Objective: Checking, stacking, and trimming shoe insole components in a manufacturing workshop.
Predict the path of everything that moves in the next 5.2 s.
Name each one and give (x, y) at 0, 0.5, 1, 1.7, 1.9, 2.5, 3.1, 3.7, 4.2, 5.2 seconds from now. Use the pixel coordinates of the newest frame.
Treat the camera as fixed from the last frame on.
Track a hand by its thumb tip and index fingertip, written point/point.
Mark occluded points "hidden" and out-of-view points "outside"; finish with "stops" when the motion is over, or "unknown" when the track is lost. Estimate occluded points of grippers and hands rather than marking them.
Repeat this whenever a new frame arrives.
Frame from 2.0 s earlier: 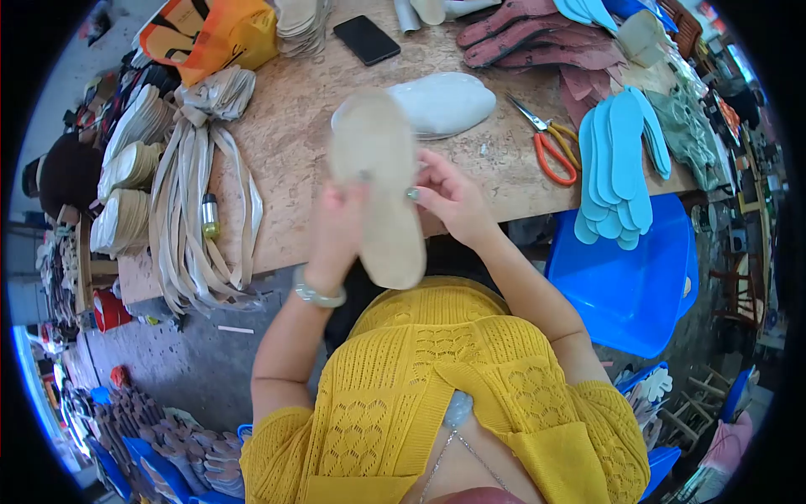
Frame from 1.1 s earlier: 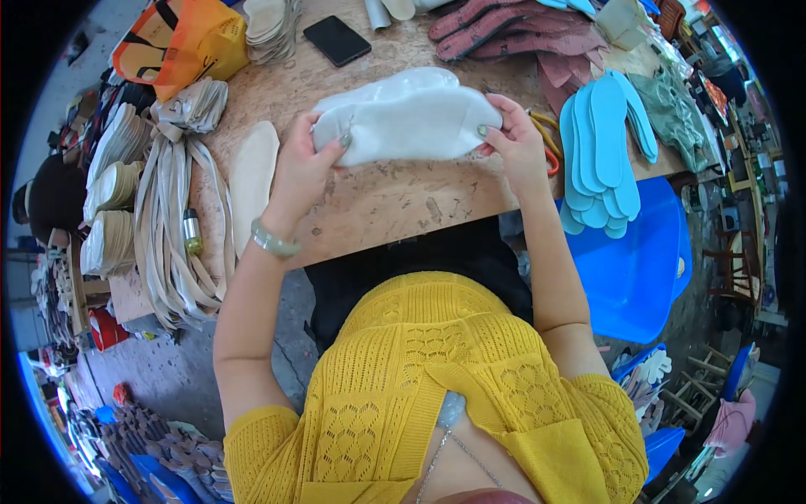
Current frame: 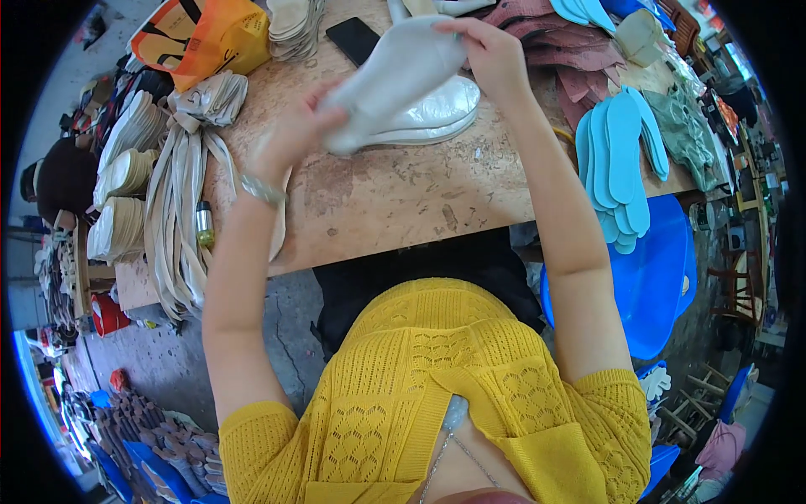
white insole cover: (397, 78) (389, 60) stops
white and beige insole cover: (443, 106) (402, 101) (394, 106) (444, 150) (440, 165) (447, 165) (446, 167) (445, 163) (435, 169) (425, 185)
clear plastic film: (451, 103) (429, 92) (430, 93) (476, 145) (463, 161) (462, 162) (460, 163) (459, 160) (450, 164) (621, 191)
left hand: (349, 111)/(346, 83) (340, 126)/(331, 112) (345, 151)/(356, 150) (385, 163)/(394, 137) (386, 181)/(390, 159) (379, 220)/(384, 177) (388, 230)/(392, 185) (395, 236)/(394, 193) (374, 206)/(373, 182) (422, 245)/(429, 204)
right hand: (458, 46)/(440, 27) (388, 131)/(380, 117) (395, 129)/(382, 113) (456, 173)/(437, 153) (430, 207)/(421, 188) (401, 191)/(392, 190) (409, 200)/(396, 201) (410, 198)/(400, 200) (401, 209)/(396, 210) (702, 203)/(706, 189)

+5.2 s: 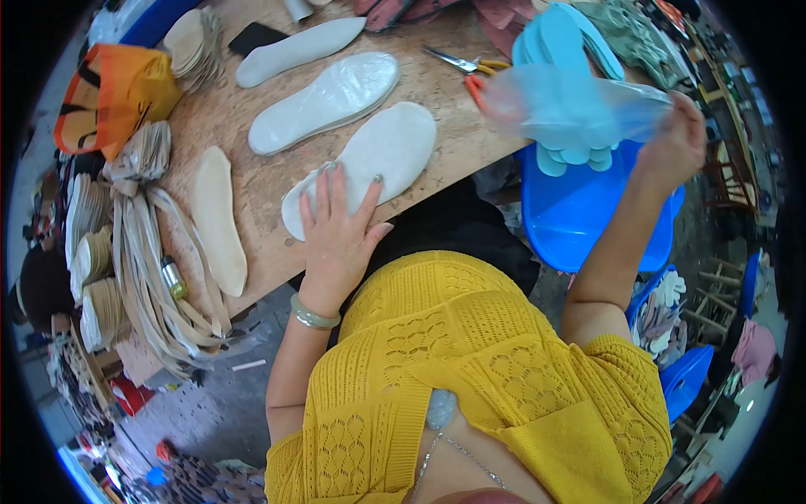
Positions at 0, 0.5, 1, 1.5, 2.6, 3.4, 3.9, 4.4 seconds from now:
clear plastic film: (577, 107) (488, 241) hidden hidden hidden hidden hidden hidden
blue insole with printed backing: (597, 40) (597, 40) (597, 40) (578, 46) (364, 170) (359, 169) (373, 159) (373, 164)
left hand: (383, 226)/(376, 181) (418, 217)/(407, 173) (408, 227)/(407, 184) (415, 231)/(413, 185) (321, 239)/(275, 207) (373, 207)/(349, 158) (372, 207)/(352, 160) (382, 204)/(371, 166)
right hand: (668, 98)/(669, 83) (473, 228)/(461, 223) (525, 156)/(530, 139) (596, 91)/(591, 69) (436, 137)/(439, 105) (411, 151)/(420, 118) (413, 152)/(426, 101) (420, 160)/(403, 134)

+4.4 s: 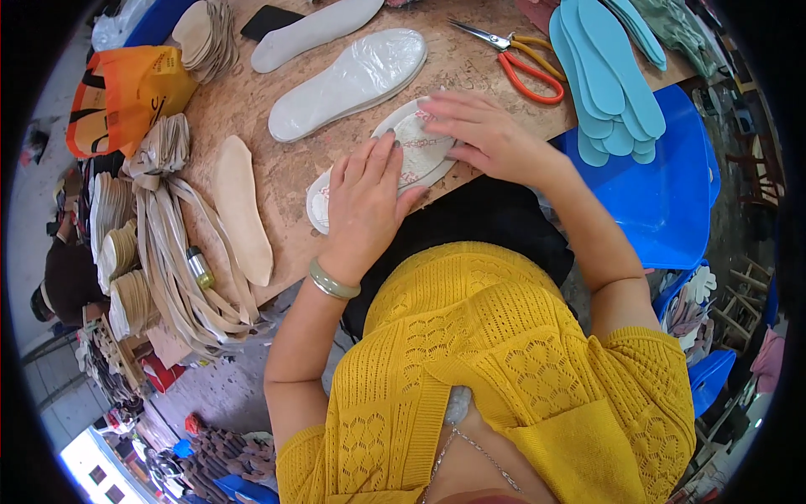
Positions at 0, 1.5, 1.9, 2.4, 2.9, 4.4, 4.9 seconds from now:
white and beige insole cover: (378, 164) (391, 135) (398, 172) (354, 178) (298, 197) (236, 221) (236, 221)
blue insole with printed backing: (403, 151) hidden (402, 205) hidden hidden hidden hidden
white and beige insole cover: hidden hidden hidden (418, 148) (469, 127) (423, 128) (413, 157)
left hand: (415, 191)/(401, 151) (349, 118)/(359, 110) (356, 143)/(370, 139) (288, 161)/(311, 132) (263, 179)/(265, 158) (378, 142)/(374, 138) (394, 128)/(397, 113)
right hand: (455, 144)/(435, 117) (385, 121)/(378, 93) (386, 148)/(367, 127) (417, 93)/(409, 80) (493, 96)/(496, 53) (475, 126)/(471, 85) (434, 124)/(416, 87)

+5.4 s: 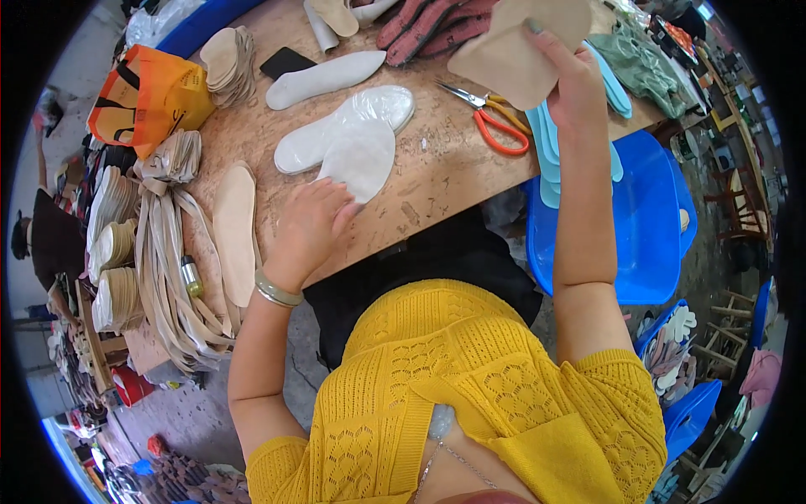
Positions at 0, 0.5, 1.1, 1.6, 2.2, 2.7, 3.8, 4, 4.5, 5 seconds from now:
white and beige insole cover: (351, 170) (325, 196) stops
white and beige insole cover: (523, 48) (388, 178) (398, 212) (414, 203) (397, 209) (407, 204) (413, 194) (414, 202) (410, 211) (405, 198)
left hand: (347, 209)/(348, 192) (360, 138)/(374, 141) (383, 212)/(388, 243) (392, 198)/(408, 194) (405, 222)/(414, 243) (382, 209)/(390, 207) (387, 192)/(402, 184) (381, 195)/(394, 183) (381, 213)/(387, 185) (395, 182)/(398, 196)
right hand: (545, 31)/(537, 19) (380, 141)/(388, 138) (397, 175)/(394, 167) (394, 151)/(392, 141) (411, 183)/(409, 180) (407, 158)/(410, 166) (417, 155)/(417, 150) (427, 149)/(427, 149) (429, 161)/(400, 164) (404, 162)/(403, 160)

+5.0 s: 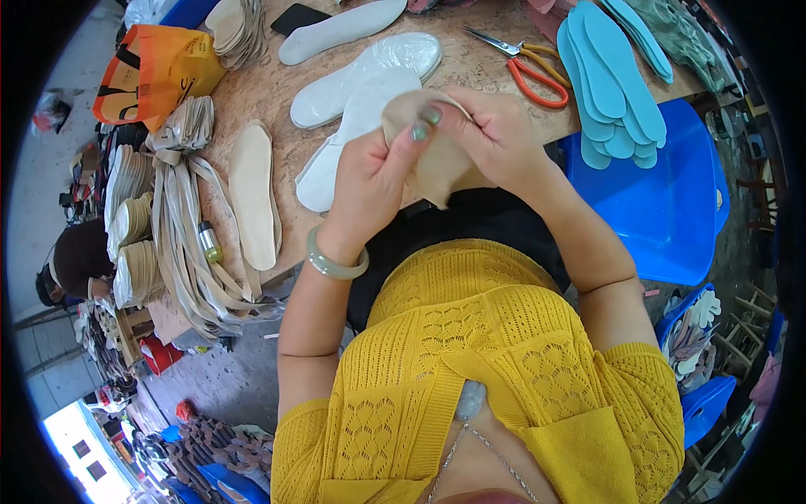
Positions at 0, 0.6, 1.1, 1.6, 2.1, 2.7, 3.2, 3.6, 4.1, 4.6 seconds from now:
white and beige insole cover: (355, 126) (355, 126) (355, 126) (355, 126) (355, 126) (372, 133) (330, 95) stops
white and beige insole cover: (435, 149) (425, 149) (433, 141) (421, 140) (463, 81) (616, 22) (424, 145) (412, 160) stops
left hand: (423, 131)/(426, 147) (394, 117)/(412, 128) (390, 120)/(402, 126) (383, 113)/(397, 117) (327, 117)/(371, 111) (357, 141)/(341, 129) (358, 157)/(353, 126) (392, 225)/(389, 184) (422, 242)/(391, 185) (409, 239)/(400, 191)
right hand: (433, 109)/(431, 107) (414, 103)/(420, 105) (435, 80)/(432, 78) (426, 121)/(415, 115) (489, 72)/(483, 60) (608, 43)/(605, 28) (400, 213)/(389, 172) (440, 187)/(421, 162) (410, 205)/(383, 167) (415, 199)/(386, 157)

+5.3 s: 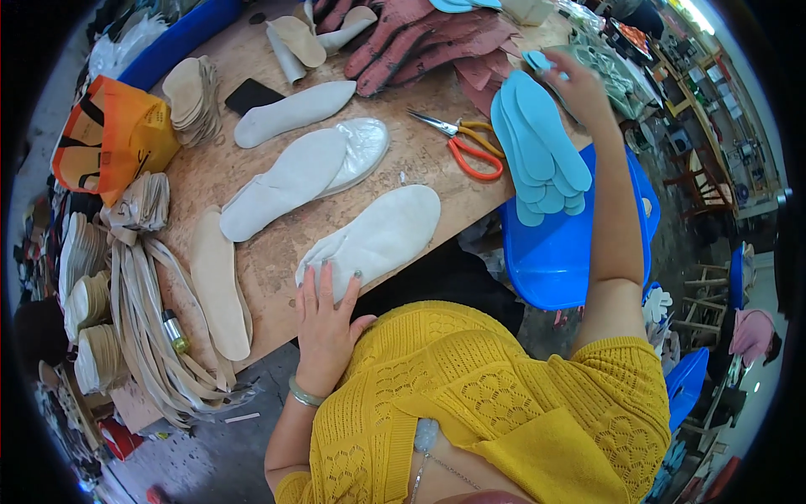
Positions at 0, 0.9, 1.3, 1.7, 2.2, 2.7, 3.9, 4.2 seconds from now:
blue insole with printed backing: (545, 69) (559, 127) (377, 232) (378, 239) (377, 239) (377, 238) (373, 237) (373, 247)
left hand: (368, 321)/(355, 280) (365, 316)/(344, 277) (349, 325)/(332, 297) (345, 333)/(334, 296) (343, 338)/(334, 301) (356, 312)/(343, 279) (389, 278)/(377, 238) (385, 287)/(387, 259)
right hand: (542, 74)/(544, 54) (609, 107)/(618, 76) (414, 214)/(425, 169) (412, 216)/(423, 174) (410, 217)/(420, 175) (409, 221)/(418, 176) (411, 216)/(419, 177) (424, 265)/(407, 238)

